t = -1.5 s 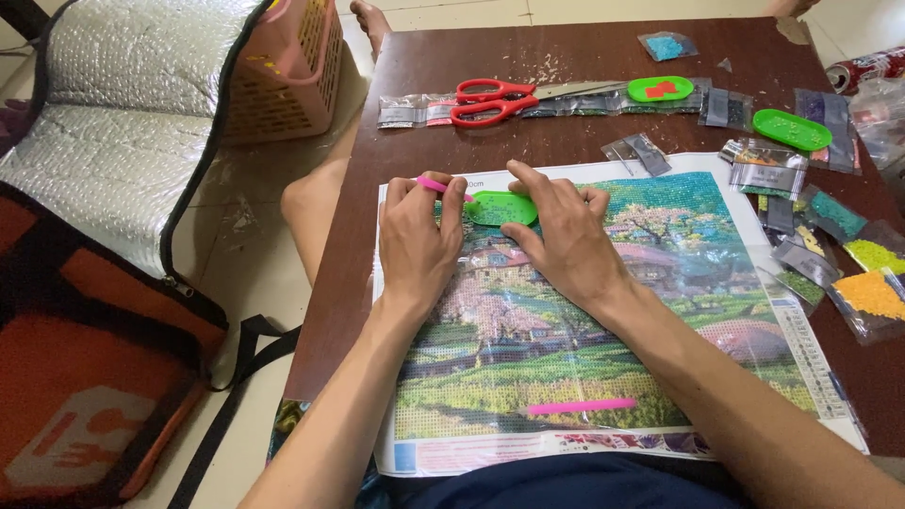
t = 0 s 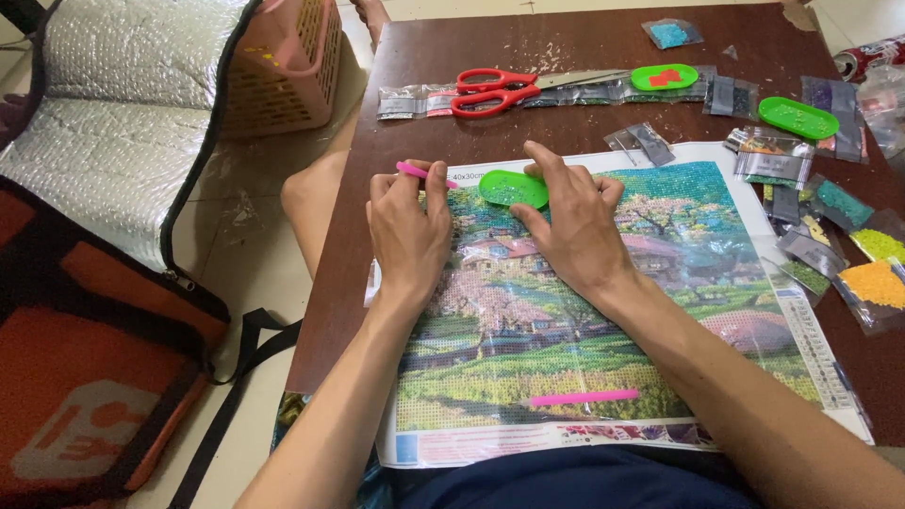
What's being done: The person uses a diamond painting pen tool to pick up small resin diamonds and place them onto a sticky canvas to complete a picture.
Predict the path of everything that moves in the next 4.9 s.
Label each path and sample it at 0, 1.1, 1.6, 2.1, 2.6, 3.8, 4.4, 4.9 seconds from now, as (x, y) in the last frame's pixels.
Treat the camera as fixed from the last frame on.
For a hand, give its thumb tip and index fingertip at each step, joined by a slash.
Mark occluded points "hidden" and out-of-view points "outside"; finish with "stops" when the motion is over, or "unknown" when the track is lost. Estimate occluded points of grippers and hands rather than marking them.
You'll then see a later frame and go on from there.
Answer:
pink diamond painting pen: (424, 174) (433, 177) (430, 176) (435, 177) (436, 178) (445, 182) (454, 185) (455, 185)
left hand: (440, 166)/(441, 178) (449, 170)/(447, 182) (447, 168)/(445, 179) (451, 171)/(449, 183) (452, 170)/(450, 183) (464, 174)/(464, 184) (472, 179)/(470, 188) (473, 180)/(470, 185)

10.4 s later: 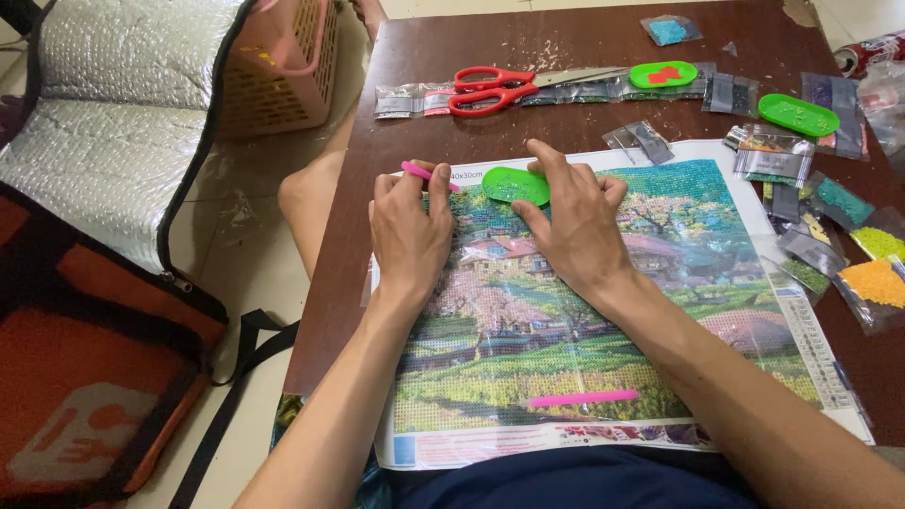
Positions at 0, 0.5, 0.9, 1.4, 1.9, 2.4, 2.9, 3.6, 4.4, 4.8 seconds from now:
pink diamond painting pen: (428, 175) (429, 176) (430, 177) (434, 177) (403, 165) (434, 163) (463, 177) (471, 175) (447, 180) (441, 176)
left hand: (443, 167)/(442, 181) (445, 168)/(446, 183) (446, 168)/(445, 183) (449, 169)/(450, 183) (416, 157)/(428, 167) (447, 154)/(463, 166) (476, 172)/(488, 177) (488, 176)/(497, 179) (460, 163)/(475, 180) (452, 161)/(468, 176)
right hand: (517, 198)/(529, 139) (521, 201)/(531, 140) (520, 203)/(532, 143) (520, 203)/(532, 143) (519, 204)/(528, 147) (520, 198)/(530, 156) (526, 195)/(518, 174) (519, 194)/(519, 190) (538, 183)/(530, 178) (514, 202)/(522, 160)

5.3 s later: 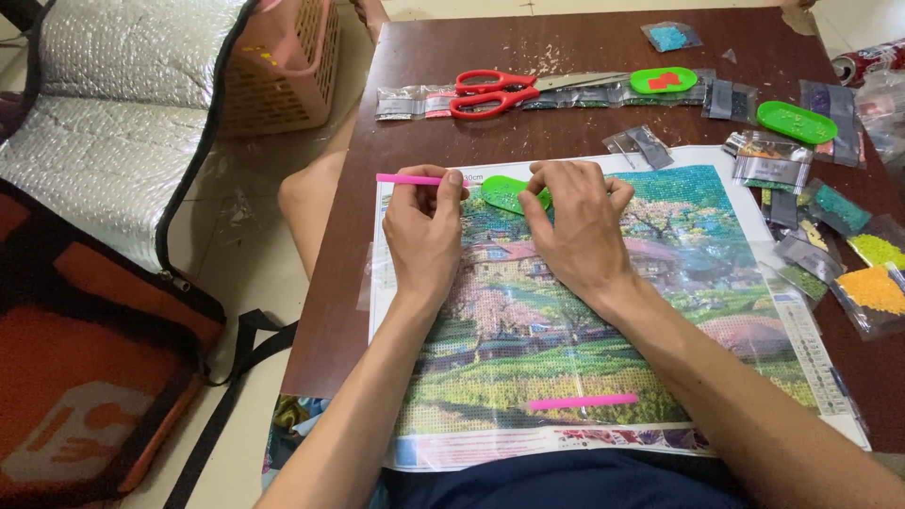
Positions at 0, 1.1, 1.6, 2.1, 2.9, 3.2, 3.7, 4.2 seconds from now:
pink diamond painting pen: (423, 181) (452, 182) (455, 183) (456, 184) (449, 183) (410, 180) (383, 163) (418, 172)
left hand: (452, 173)/(451, 178) (470, 174)/(473, 186) (472, 176)/(474, 187) (472, 174)/(476, 188) (470, 175)/(472, 188) (427, 167)/(441, 177) (398, 151)/(407, 163) (435, 169)/(438, 177)
right hand: (521, 188)/(526, 190) (507, 216)/(512, 161) (507, 219)/(513, 159) (507, 218)/(513, 158) (508, 217)/(514, 158) (507, 215)/(519, 155) (512, 210)/(525, 150) (512, 209)/(524, 151)

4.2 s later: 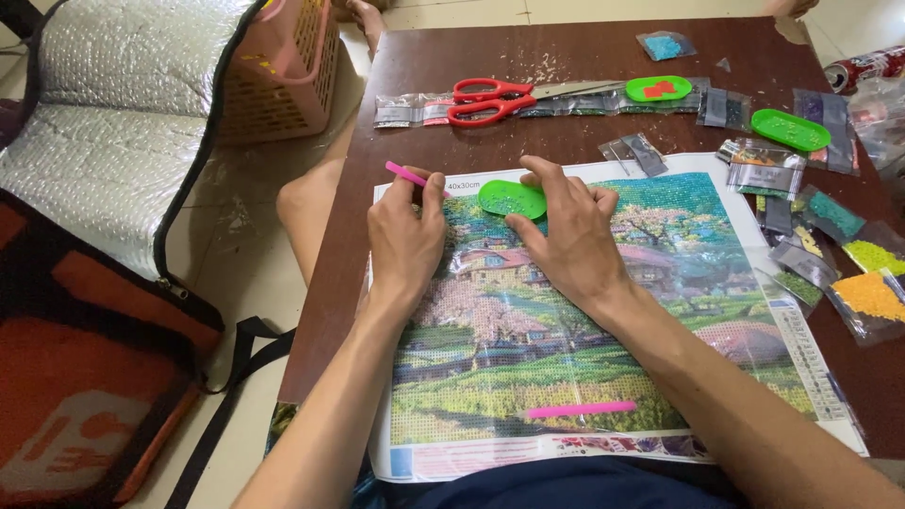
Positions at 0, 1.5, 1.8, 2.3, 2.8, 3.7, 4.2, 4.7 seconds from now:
pink diamond painting pen: (416, 178) (421, 177) (424, 177) (423, 178) (423, 180) (422, 185) (432, 186) (439, 187)
left hand: (433, 175)/(435, 183) (441, 175)/(441, 184) (442, 175)/(442, 184) (442, 177)/(442, 186) (443, 179)/(442, 187) (445, 179)/(446, 186) (456, 184)/(456, 191) (465, 186)/(461, 195)

